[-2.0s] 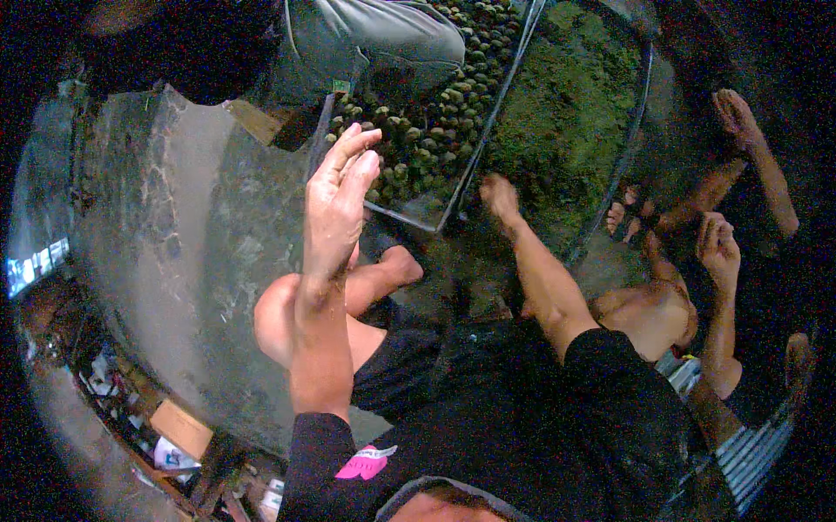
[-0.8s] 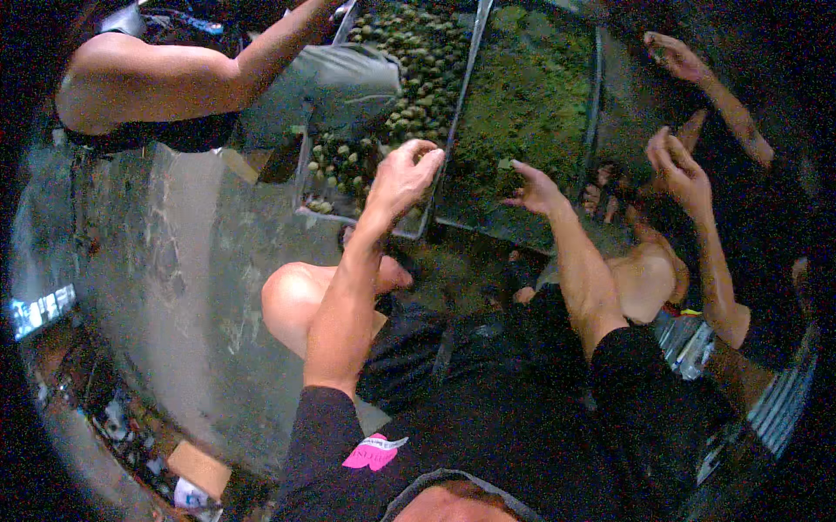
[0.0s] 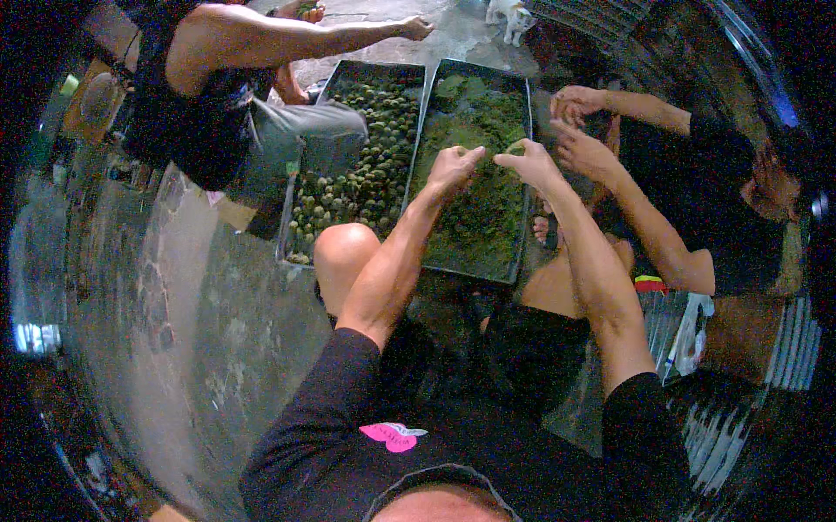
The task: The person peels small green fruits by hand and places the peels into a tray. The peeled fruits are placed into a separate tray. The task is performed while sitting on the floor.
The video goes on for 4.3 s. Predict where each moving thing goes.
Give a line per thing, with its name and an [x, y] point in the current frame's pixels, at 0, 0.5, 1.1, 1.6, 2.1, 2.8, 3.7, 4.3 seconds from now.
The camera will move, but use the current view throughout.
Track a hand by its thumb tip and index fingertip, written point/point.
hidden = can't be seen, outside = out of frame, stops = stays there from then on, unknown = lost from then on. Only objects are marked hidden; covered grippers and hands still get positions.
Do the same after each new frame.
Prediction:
small green fruit: [503, 158] [485, 153] [486, 165] hidden hidden [498, 164] hidden hidden
left hand: [478, 144]/[473, 165] [471, 168]/[464, 179] [469, 179]/[459, 188] [470, 172]/[466, 186] [470, 176]/[468, 181] [465, 166]/[470, 170] [478, 173]/[479, 180] [471, 156]/[479, 172]
right hand: [500, 158]/[505, 153] [481, 159]/[493, 155] [482, 172]/[495, 170] [484, 170]/[495, 173] [489, 165]/[496, 164] [503, 142]/[503, 142] [492, 158]/[503, 167] [499, 165]/[503, 167]

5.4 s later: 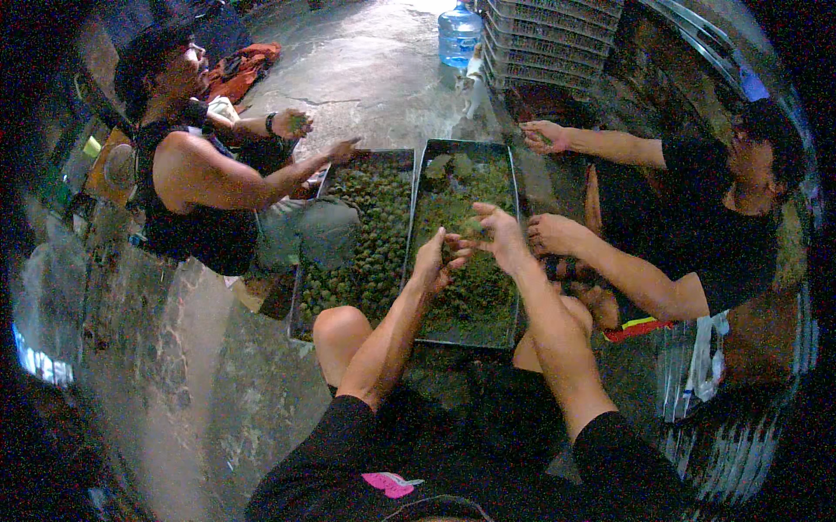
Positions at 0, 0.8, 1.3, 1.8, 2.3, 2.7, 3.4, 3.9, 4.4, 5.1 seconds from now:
small green fruit: [449, 252] [438, 250] [433, 253] [426, 335] hidden hidden hidden hidden hidden hidden
small green fruit: [478, 230] [487, 241] [498, 230] [470, 328] hidden hidden hidden hidden hidden hidden
left hand: [442, 227]/[457, 235] [436, 224]/[445, 242] [430, 227]/[442, 248] [419, 313]/[430, 327] [348, 307]/[354, 308] [346, 328]/[351, 326] [373, 324]/[381, 326] [421, 285]/[429, 293] [438, 222]/[438, 244] [444, 240]/[439, 256]
right hand: [484, 219]/[475, 210] [490, 206]/[486, 227] [504, 207]/[493, 219] [472, 310]/[466, 320] [428, 326]/[429, 318] [450, 320]/[454, 308] [422, 331]/[422, 324] [431, 302]/[431, 296] [464, 233]/[471, 233] [460, 237]/[475, 239]

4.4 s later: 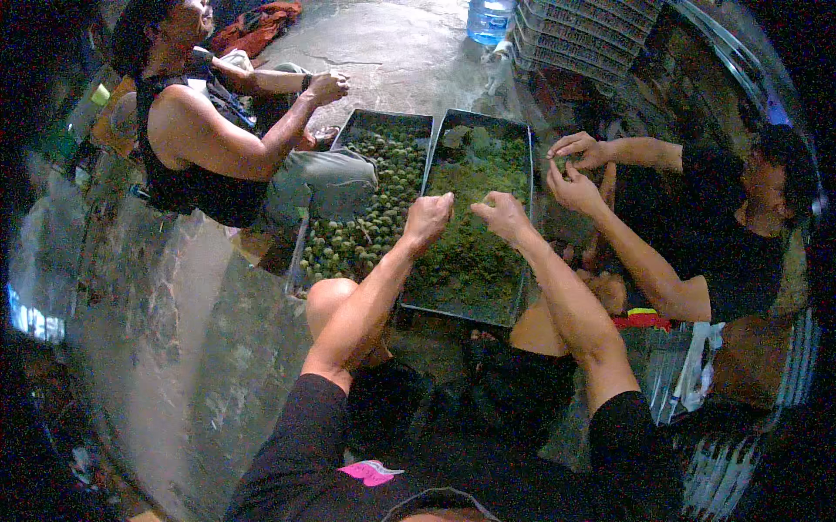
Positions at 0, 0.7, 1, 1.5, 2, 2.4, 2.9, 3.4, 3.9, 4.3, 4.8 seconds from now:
small green fruit: hidden hidden hidden hidden [449, 231] [448, 226] [450, 222] [443, 216] [440, 218] [431, 213] hidden
left hand: [450, 195]/[447, 216] [454, 214]/[446, 228] [457, 217]/[463, 219] [452, 207]/[447, 221] [452, 218]/[454, 221] [445, 203]/[450, 210] [447, 200]/[456, 211] [443, 192]/[451, 206] [438, 190]/[449, 208] [428, 185]/[441, 201] [437, 193]/[440, 202]
right hand: [475, 209]/[481, 210] [470, 212]/[484, 216] [475, 216]/[477, 213] [471, 202]/[479, 206] [467, 218]/[476, 214] [496, 187]/[494, 185] [476, 201]/[481, 201] [486, 189]/[488, 188] [495, 179]/[492, 199] [495, 182]/[488, 189] [451, 225]/[451, 215]

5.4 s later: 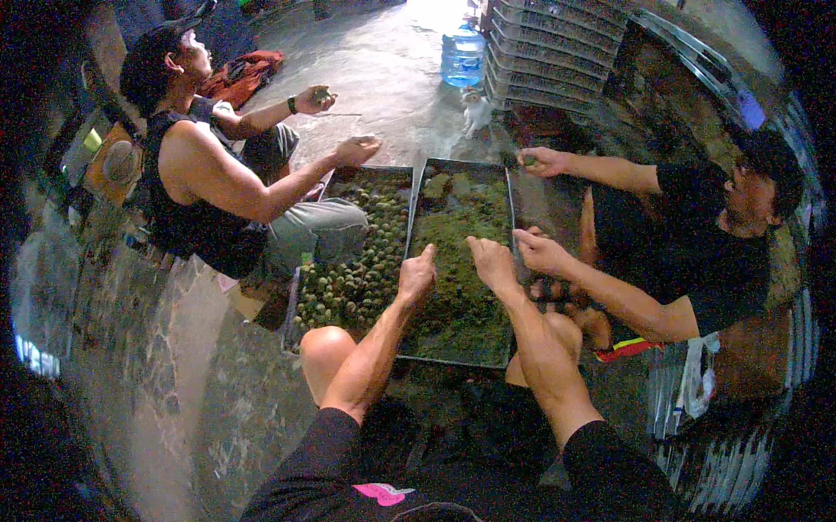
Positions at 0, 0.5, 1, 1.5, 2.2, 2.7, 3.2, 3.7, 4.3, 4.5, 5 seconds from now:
small green fruit: hidden [428, 269] [407, 278] hidden hidden hidden hidden hidden hidden hidden hidden
small green fruit: hidden hidden hidden hidden hidden [439, 354] [423, 280] [431, 276] [440, 270] stops
left hand: [433, 247]/[437, 268] [421, 239]/[428, 260] [400, 243]/[409, 261] [323, 294]/[323, 300] [320, 293]/[336, 287] [349, 300]/[360, 295] [416, 252]/[429, 275] [428, 244]/[431, 267] [432, 248]/[443, 268] [427, 245]/[438, 263] [436, 249]/[439, 265]
right hand: [465, 250]/[475, 243] [474, 226]/[471, 241] [463, 227]/[459, 245] [421, 315]/[424, 303] [425, 356]/[425, 350] [442, 355]/[445, 349] [433, 285]/[426, 265] [456, 268]/[458, 258] [443, 275]/[444, 263] [433, 268]/[436, 259] [457, 245]/[459, 250]

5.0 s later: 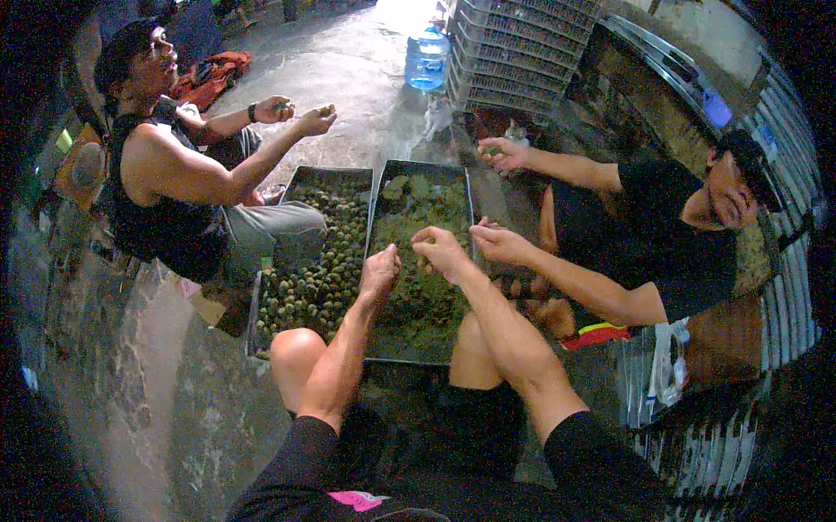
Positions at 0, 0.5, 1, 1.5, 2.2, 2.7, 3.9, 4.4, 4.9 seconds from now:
left hand: [394, 244]/[398, 261] [390, 236]/[400, 241] [389, 241]/[402, 256] [394, 255]/[395, 270] [396, 259]/[398, 265] [392, 263]/[393, 269] [379, 248]/[386, 261] [381, 252]/[385, 260] [384, 248]/[395, 257]
right hand: [414, 240]/[417, 245] [436, 216]/[433, 221] [402, 271]/[402, 261] [419, 246]/[420, 238] [421, 237]/[427, 239] [413, 244]/[423, 240] [413, 240]/[414, 243] [394, 266]/[392, 259] [422, 239]/[421, 234]

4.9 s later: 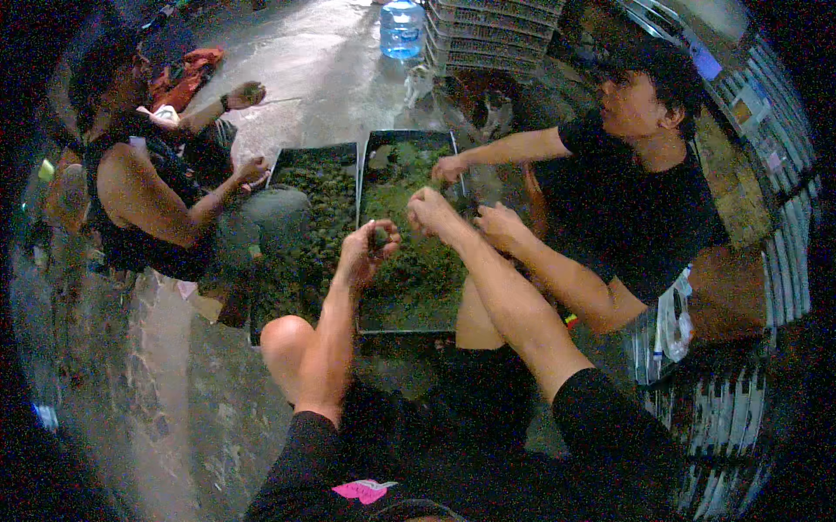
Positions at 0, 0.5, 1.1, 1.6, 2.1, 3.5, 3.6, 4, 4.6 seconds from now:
small green fruit: [379, 239] [345, 237] [341, 237] [343, 242] [328, 292] hidden hidden hidden hidden
small green fruit: hidden hidden hidden hidden hidden [389, 317] [388, 305] [375, 254] hidden
left hand: [374, 217]/[386, 224] [336, 205]/[346, 220] [332, 205]/[348, 214] [329, 210]/[345, 222] [322, 268]/[334, 286] [315, 282]/[306, 273] [336, 282]/[322, 274] [370, 235]/[389, 241] [387, 210]/[399, 216]
right hand: [412, 203]/[411, 198] [408, 176]/[414, 194] [417, 170]/[417, 187] [426, 172]/[424, 198] [389, 252]/[393, 260] [393, 322]/[392, 315] [391, 310]/[389, 302] [388, 257]/[379, 234] [405, 241]/[397, 219]

